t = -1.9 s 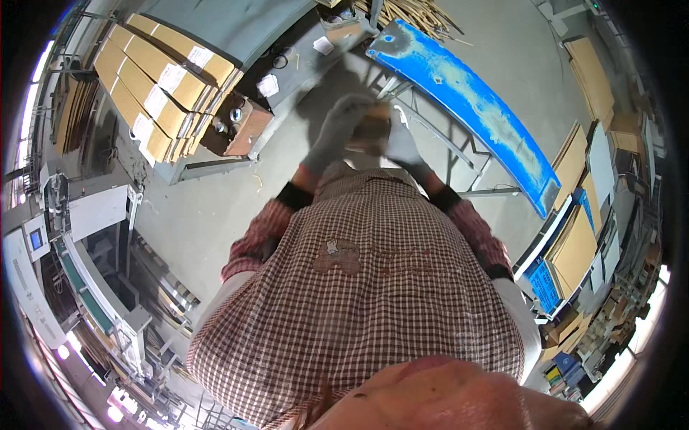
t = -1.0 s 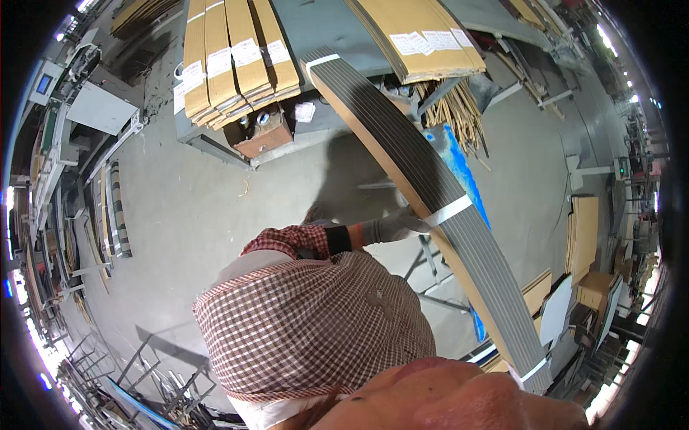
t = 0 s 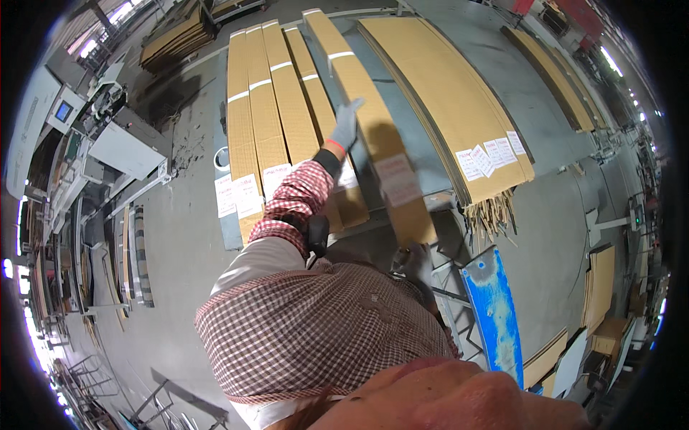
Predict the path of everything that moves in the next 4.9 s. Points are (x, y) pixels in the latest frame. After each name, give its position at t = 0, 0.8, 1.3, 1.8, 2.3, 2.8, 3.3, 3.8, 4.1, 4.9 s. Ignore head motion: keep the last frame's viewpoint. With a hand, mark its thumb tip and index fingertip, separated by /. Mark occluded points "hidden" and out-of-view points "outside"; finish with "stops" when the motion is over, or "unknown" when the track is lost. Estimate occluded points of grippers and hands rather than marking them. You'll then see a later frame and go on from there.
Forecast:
bundle of long cardboard strips: (364, 102) (344, 94) (384, 114) stops
bundle of long cardboard strips: (422, 97) (422, 97) (422, 97) (431, 139) (422, 143) (426, 156) (441, 163) (458, 200) (467, 192) (416, 167)
roll of white tape: hidden (371, 235) (497, 255) (507, 260) (500, 243) (491, 221) (477, 232) (501, 240) (517, 245) (489, 225)
left hand: (374, 106)/(372, 105) (365, 154)/(354, 152) (417, 199)/(416, 199) (457, 169)/(443, 176) (458, 175)/(433, 181) (456, 177)/(433, 177) (465, 188)/(439, 188) (478, 249)/(460, 255) (493, 246)/(479, 233) (442, 247)/(442, 245)
right hand: (408, 248)/(406, 246) (368, 233)/(365, 231) (494, 255)/(495, 248) (491, 260)/(497, 255) (494, 193)/(495, 189) (488, 200)/(488, 198) (483, 210)/(479, 208) (491, 274)/(487, 269) (517, 258)/(508, 247) (485, 225)/(490, 218)

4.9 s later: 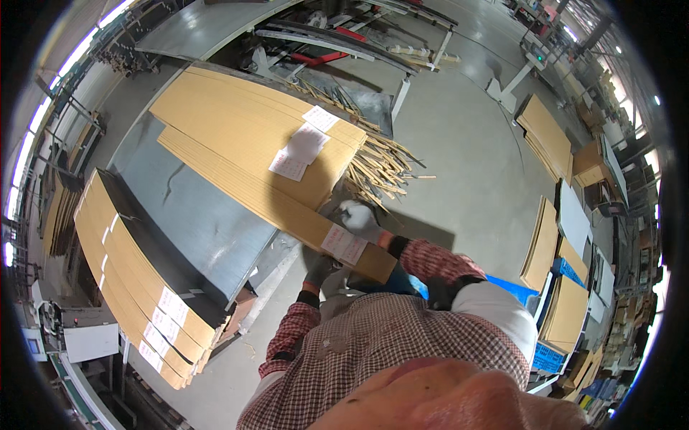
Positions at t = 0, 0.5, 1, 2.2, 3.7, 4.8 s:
bundle of long cardboard strips: (264, 199) (260, 190) (258, 200) (315, 233) (325, 219) (383, 277)
roll of white tape: (350, 212) (350, 239) (346, 217) hidden hidden (368, 273)
left hand: (337, 251)/(338, 247) (347, 247)/(344, 242) (362, 237)/(357, 232) (361, 276)/(342, 252) (376, 232)/(362, 222) (362, 290)/(342, 271)
right hand: (345, 216)/(347, 203) (344, 260)/(347, 230) (358, 227)/(356, 223) (366, 269)/(354, 276) (382, 210)/(382, 208) (376, 257)/(360, 264)

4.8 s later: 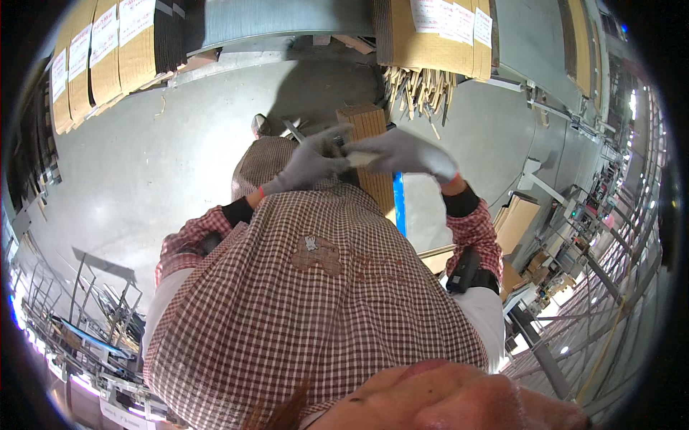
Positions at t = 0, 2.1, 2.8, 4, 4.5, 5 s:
bundle of long cardboard strips: (371, 177) (378, 198) (349, 207) (307, 260) (302, 242) (312, 227)
roll of white tape: (364, 159) (382, 258) hidden hidden hidden hidden
left hand: (343, 168)/(339, 130) (370, 201)/(393, 200) (322, 183)/(334, 181) (304, 232)/(322, 214) (300, 220)/(318, 200) (306, 214)/(327, 195)
right hand: (385, 157)/(366, 145) (395, 242)/(396, 231) (291, 217)/(322, 200) (340, 253)/(335, 237) (318, 240)/(329, 222) (326, 225)/(343, 213)

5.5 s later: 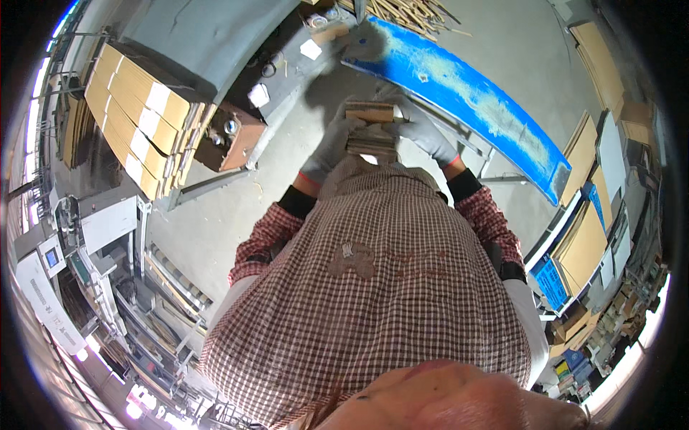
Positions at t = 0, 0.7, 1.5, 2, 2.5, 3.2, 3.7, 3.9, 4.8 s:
bundle of long cardboard strips: (370, 127) (360, 132) (380, 142) (364, 154) (344, 156) (543, 151) (409, 57) (351, 46) (136, 59)
roll of white tape: hidden (378, 121) (392, 107) (387, 103) (396, 103) hidden hidden hidden (256, 97)
left hand: (360, 120)/(362, 97) (336, 118)/(343, 94) (373, 152)/(377, 128) (373, 132)/(375, 117) (352, 113)/(350, 79) (435, 159)/(444, 148) (345, 56)/(368, 32) (320, 41)/(333, 31) (208, 49)/(205, 49)
right hand: (393, 126)/(382, 103) (371, 127)/(370, 108) (366, 126)/(368, 101) (358, 130)/(372, 99) (356, 137)/(366, 96) unknown

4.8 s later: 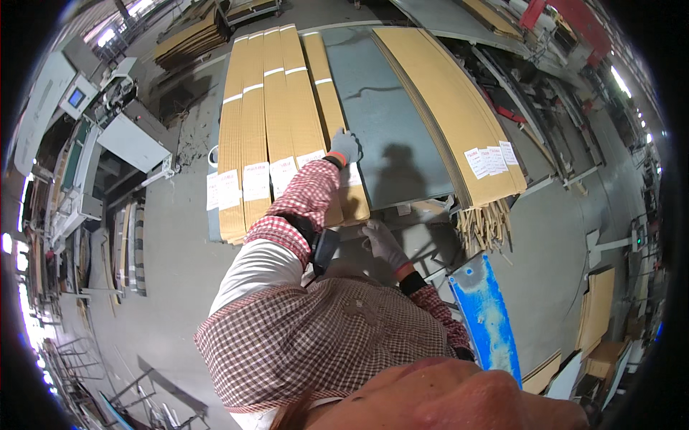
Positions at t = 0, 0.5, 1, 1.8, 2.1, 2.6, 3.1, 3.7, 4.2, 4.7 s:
bundle of long cardboard strips: (329, 110) (370, 115) stops
bundle of long cardboard strips: (436, 107) (436, 107) (447, 138) (455, 147) (475, 177) (496, 181) (451, 168) (465, 159) (462, 166) (464, 167)
roll of white tape: (368, 244) (501, 258) (489, 244) (468, 220) (484, 228) (518, 246) (505, 247) (489, 248) (517, 239) (535, 233)
white printed paper label: (476, 163) (476, 163) (463, 163) (464, 167) (491, 218) (516, 228) (473, 244) (494, 227) stops
left hand: (358, 152)/(355, 149) (443, 176)/(440, 180) (451, 171)/(426, 163) (456, 177)/(434, 176) (483, 230)/(461, 227) (494, 248)/(483, 224) (452, 255)/(452, 248) (476, 250)/(479, 241) (489, 245)/(485, 241) (489, 235)/(488, 234)
right hand: (371, 228)/(366, 226) (495, 258)/(495, 254) (491, 261)/(497, 252) (479, 196)/(472, 199) (488, 245)/(482, 249) (519, 257)/(509, 244) (473, 236)/(469, 239) (477, 254)/(488, 234) (489, 240)/(487, 235) (502, 227)/(502, 225)

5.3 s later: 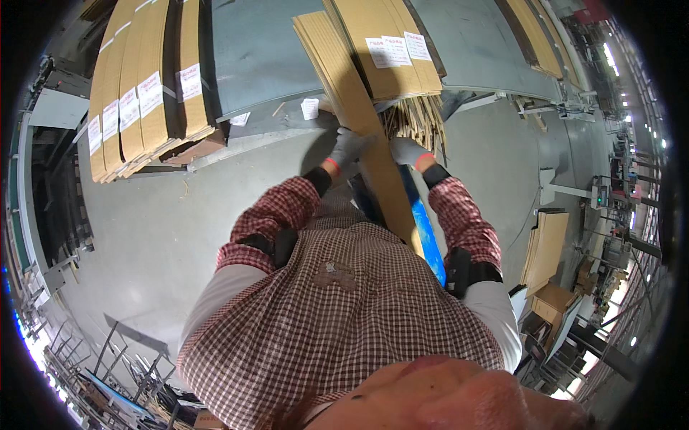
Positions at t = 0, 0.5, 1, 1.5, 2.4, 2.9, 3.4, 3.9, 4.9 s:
bundle of long cardboard strips: (368, 145) (362, 136) (362, 136) (361, 126) (362, 139) (388, 184) (388, 184) (376, 168) (393, 195)
roll of white tape: (432, 152) (401, 157) (396, 136) (408, 158) (401, 149) (397, 144) (361, 161) (330, 177) hidden
left hand: (372, 151)/(365, 138) (345, 186)/(342, 163) (358, 174)/(360, 173) (386, 166)/(386, 156) (348, 142)/(338, 128) (368, 174)/(347, 151) (365, 171)/(366, 161) (339, 185)/(344, 178) (401, 163)/(401, 153)
right hand: (394, 150)/(394, 149) (400, 161)/(391, 157) (387, 138)/(394, 123) (373, 178)/(387, 152) (379, 140)/(380, 137) (400, 158)/(387, 155) (388, 156)/(384, 148) (366, 175)/(386, 143) (414, 149)/(413, 148)

